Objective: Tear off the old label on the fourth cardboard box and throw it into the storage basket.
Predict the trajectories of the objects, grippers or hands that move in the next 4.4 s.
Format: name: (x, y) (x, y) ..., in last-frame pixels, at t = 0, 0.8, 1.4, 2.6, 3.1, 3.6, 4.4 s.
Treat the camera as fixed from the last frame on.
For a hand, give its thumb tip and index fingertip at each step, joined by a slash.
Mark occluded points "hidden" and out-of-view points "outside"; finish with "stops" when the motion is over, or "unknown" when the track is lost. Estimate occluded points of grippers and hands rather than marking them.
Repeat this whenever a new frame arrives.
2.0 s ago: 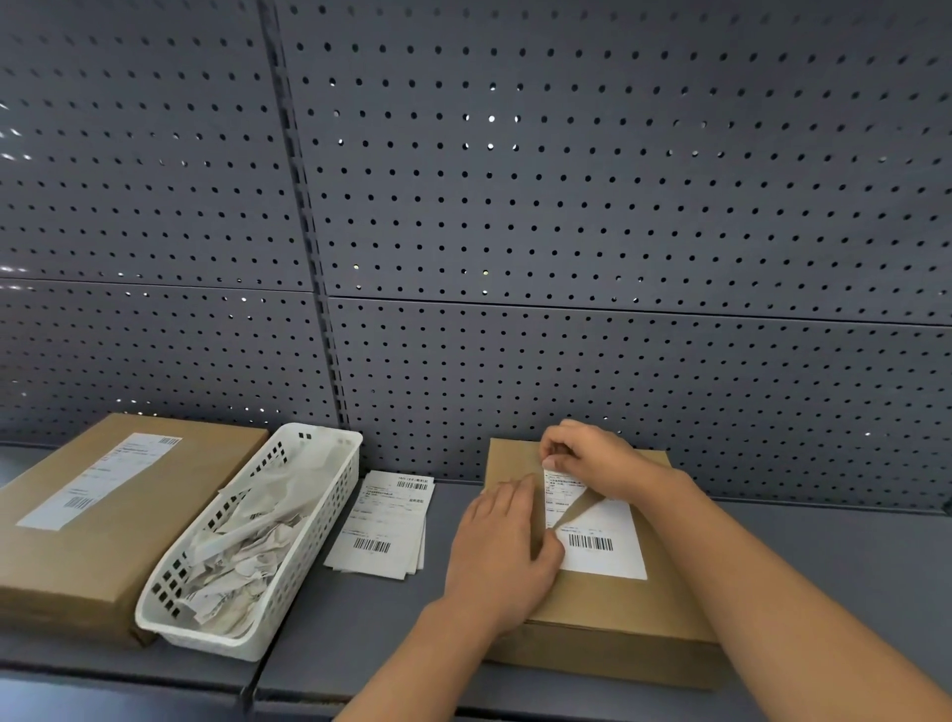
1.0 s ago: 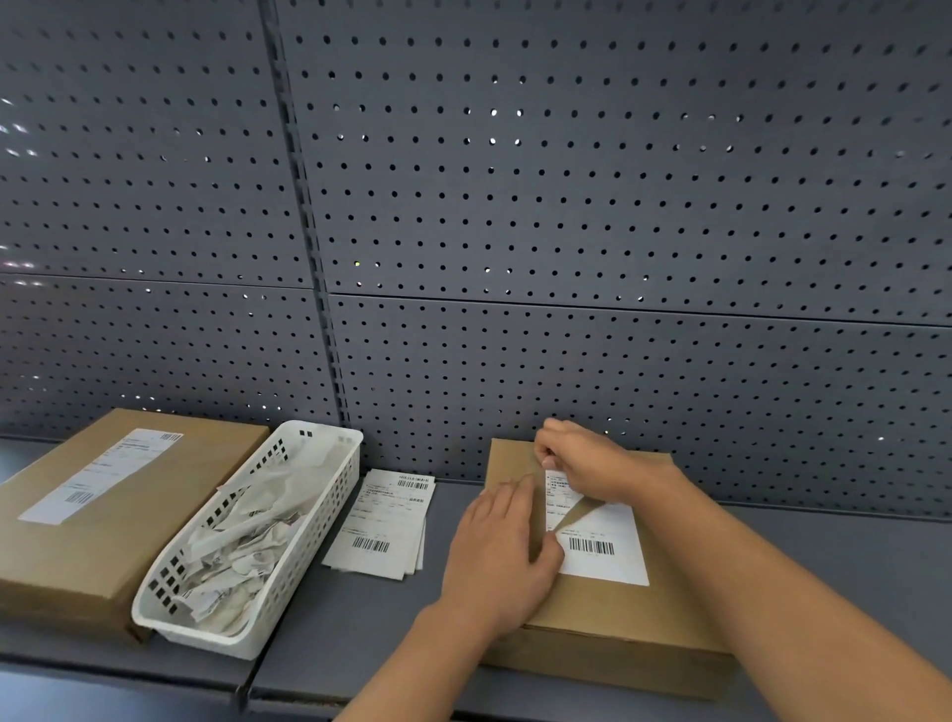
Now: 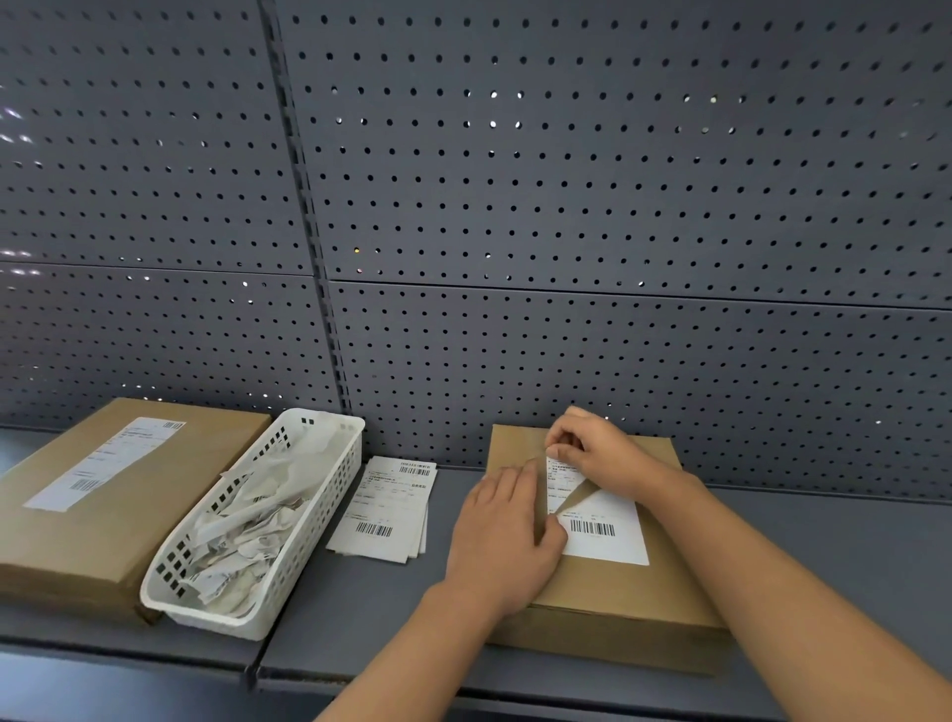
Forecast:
torn old label, upper piece with text: (562, 481) (562, 483) (566, 482) (562, 461) (508, 442) (330, 452) hidden
left hand: (553, 506)/(534, 448) (585, 522)/(541, 455) (595, 531)/(534, 450) (553, 479)/(539, 483) (481, 445)/(491, 451) (330, 455)/(309, 455) (253, 512)/(261, 474)
right hand: (550, 449)/(550, 451) (571, 467)/(555, 420) (574, 459)/(574, 467) (587, 463)/(574, 444) (567, 452)/(571, 427) (527, 506)/(516, 487) (505, 513)/(502, 513)

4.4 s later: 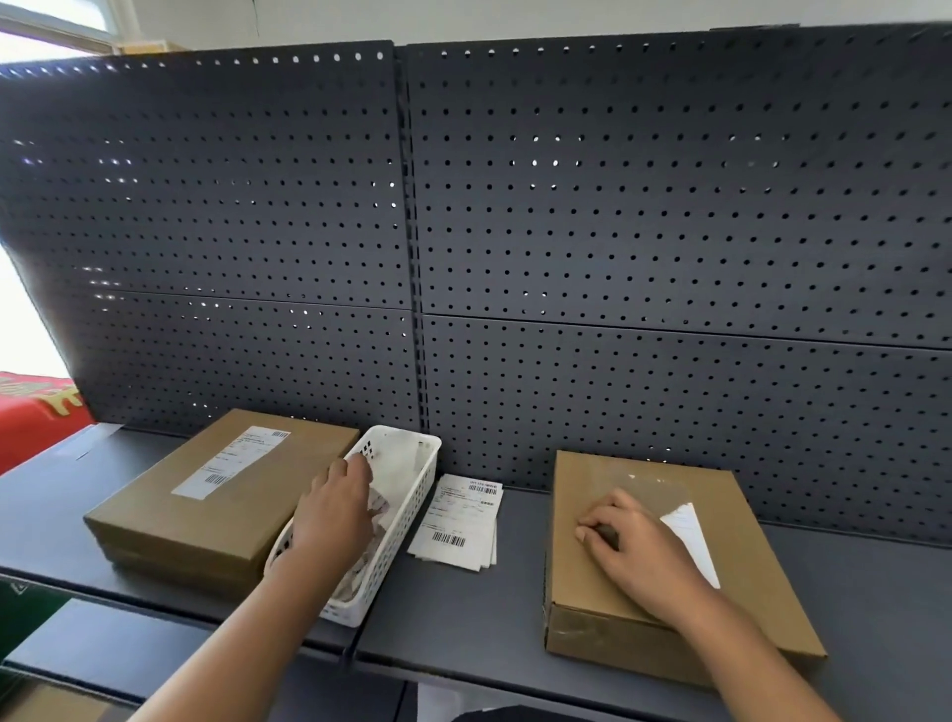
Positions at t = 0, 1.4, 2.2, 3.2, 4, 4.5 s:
torn old label, lower piece with barcode: (690, 539) (690, 539) (713, 550) (705, 542) (705, 543) (711, 548)
left hand: (353, 511)/(360, 478) (485, 479)/(488, 486) (625, 538)/(627, 520) (618, 555)/(622, 547) (618, 559)/(623, 548) (614, 551)/(621, 541)
right hand: (579, 527)/(574, 528) (688, 554)/(674, 545) (712, 576)/(693, 548) (705, 569)/(705, 568) (707, 568)/(709, 574) (717, 573)/(716, 582)

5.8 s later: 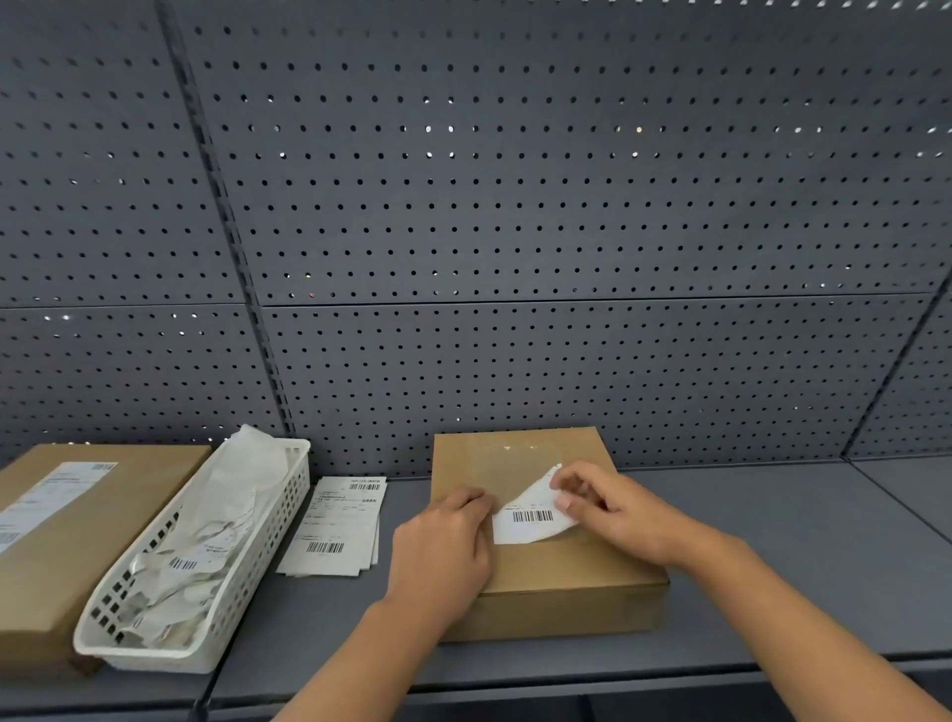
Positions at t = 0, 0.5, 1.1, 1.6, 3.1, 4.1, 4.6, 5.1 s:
torn old label, lower piece with barcode: (535, 512) (527, 506) (543, 484) (542, 474) (490, 449) (463, 474) (428, 483) (256, 459)
left hand: (475, 524)/(496, 507) (477, 503)/(491, 505) (486, 495)/(485, 492) (523, 503)/(490, 491) (474, 454)/(472, 460) (476, 465)/(486, 476) (421, 477)/(429, 479) (250, 469)/(261, 456)
right hand: (555, 503)/(551, 495) (542, 507)/(548, 516) (572, 465)/(561, 496) (558, 485)/(597, 504) (515, 475)/(507, 451) (496, 494)/(491, 487) (472, 499)/(476, 485) (452, 522)/(449, 490)

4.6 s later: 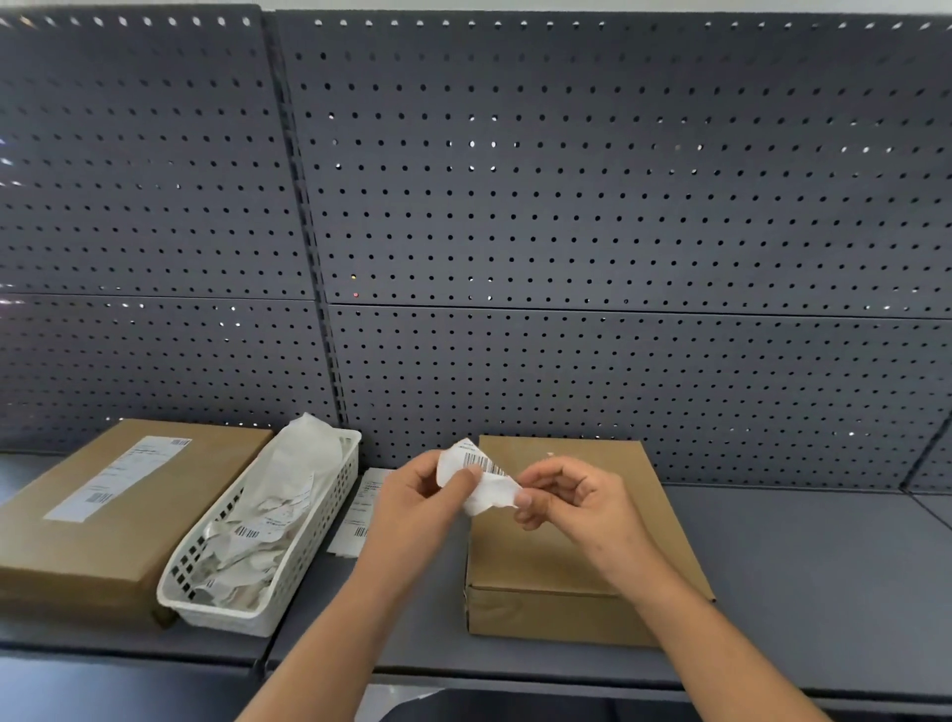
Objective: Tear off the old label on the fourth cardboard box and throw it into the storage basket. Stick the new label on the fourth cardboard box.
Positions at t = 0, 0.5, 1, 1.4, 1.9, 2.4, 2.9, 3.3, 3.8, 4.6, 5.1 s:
torn old label, lower piece with barcode: (478, 476) (320, 443) hidden hidden hidden hidden hidden hidden hidden hidden hidden
new white shipping label: (359, 514) (359, 514) (359, 514) (359, 514) (359, 514) (359, 514) (381, 507) (386, 503) (501, 419) (598, 417) (616, 424)
left hand: (471, 470)/(479, 473) (314, 452)/(325, 440) (282, 502)/(298, 472) (294, 517)/(299, 518) (296, 487)/(302, 492) (381, 516)/(400, 492) (381, 546)/(398, 534) (385, 525)/(384, 522) (476, 430)/(487, 423) (597, 461)/(605, 431) (599, 472)/(611, 438)
right hand: (519, 495)/(522, 483) (495, 518)/(491, 488) (493, 517)/(490, 485) (494, 518)/(489, 484) (496, 519)/(493, 487) (497, 520)/(493, 486) (496, 519)/(490, 485) (495, 521)/(491, 487) (565, 475)/(545, 462) (620, 454)/(614, 436) (618, 463)/(619, 457)

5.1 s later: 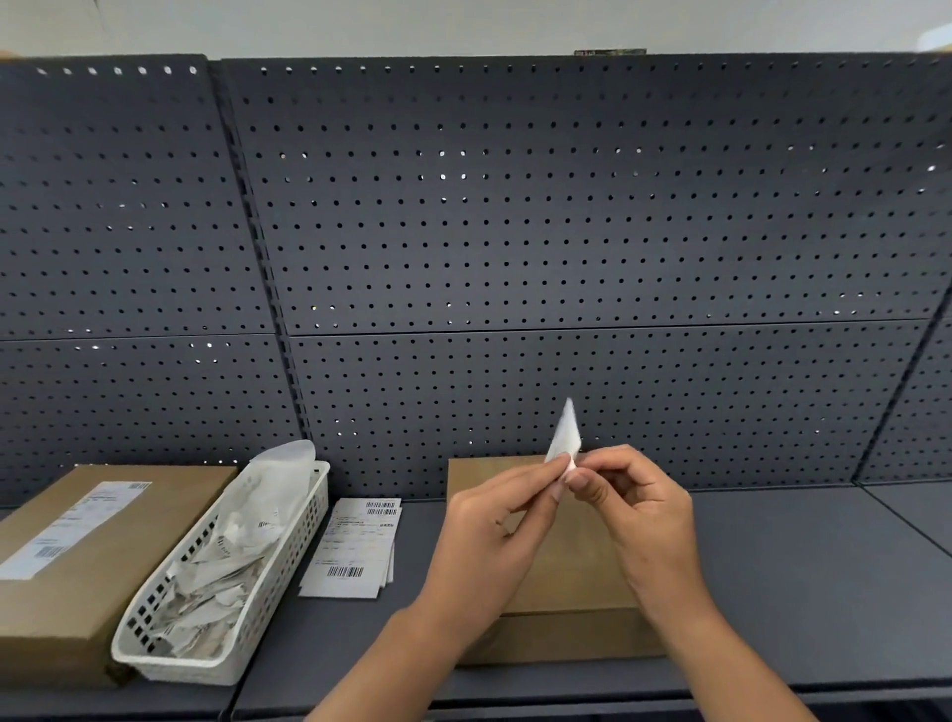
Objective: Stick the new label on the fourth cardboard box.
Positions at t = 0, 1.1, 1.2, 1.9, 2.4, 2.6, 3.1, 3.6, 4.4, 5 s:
new white shipping label: (564, 441) (555, 452) (553, 453) (528, 456) (541, 440) (522, 443) (469, 462) (377, 438) (71, 450) outside
translucent label backing sheet: hidden hidden hidden (545, 490) (553, 465) (547, 466) (558, 483) (600, 458) (317, 442) (192, 571)
left hand: (554, 488)/(564, 454) (536, 488)/(554, 465) (532, 484)/(547, 466) (486, 461)/(505, 467) (525, 475)/(540, 468) (501, 465)/(519, 470) (431, 469)/(447, 473) (347, 466)/(364, 468) (62, 502)/(106, 497) outside/(34, 501)
right hand: (573, 478)/(574, 472) (549, 481)/(551, 481) (543, 482)/(548, 485) (571, 479)/(545, 488) (535, 484)/(561, 417) (543, 483)/(560, 436) (589, 478)/(586, 475) (634, 459)/(622, 443) (314, 490)/(298, 466) (176, 580)/(212, 582)

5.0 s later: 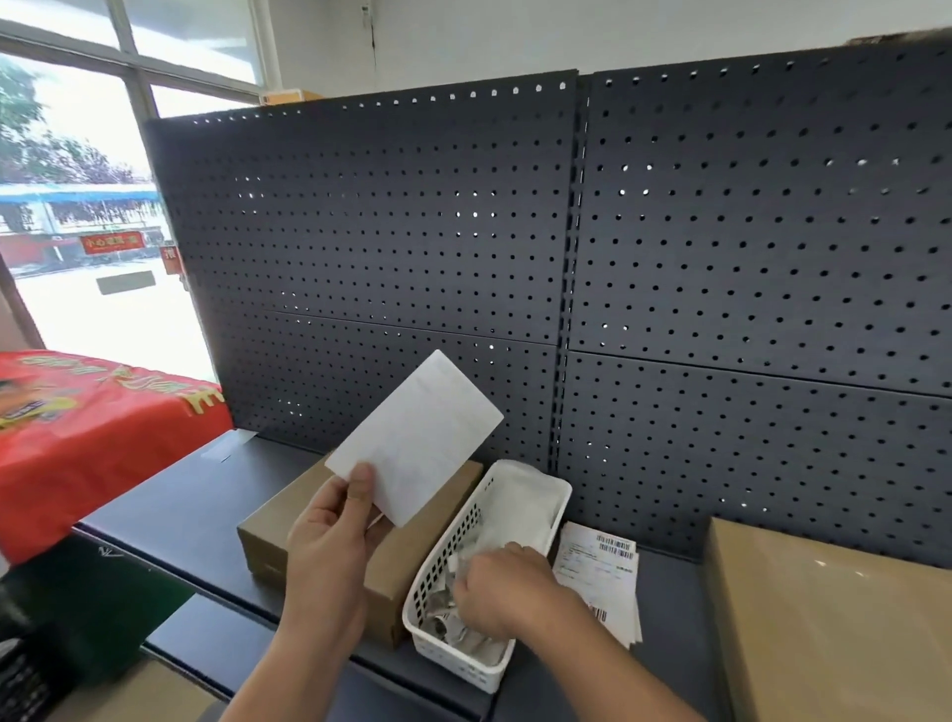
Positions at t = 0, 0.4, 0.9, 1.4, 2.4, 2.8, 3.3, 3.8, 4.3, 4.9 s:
new white shipping label: (415, 436) (419, 446) (440, 438) (592, 455) outside outside outside (943, 578) (919, 618) (902, 622)
translucent label backing sheet: (466, 563) (462, 559) (490, 540) stops
left hand: (363, 468)/(384, 468) (370, 474)/(391, 475) (390, 471)/(410, 471) (573, 478)/(568, 530) (899, 542)/(827, 477) (898, 570)/(846, 549) (872, 583)/(912, 582) (907, 626)/(909, 590) (895, 662)/(885, 629) (876, 672)/(870, 632)
right hand: (460, 569)/(477, 578) (463, 562)/(478, 560) (497, 513)/(491, 523) (653, 448)/(624, 449) outside outside outside outside outside (942, 709)/(948, 664)

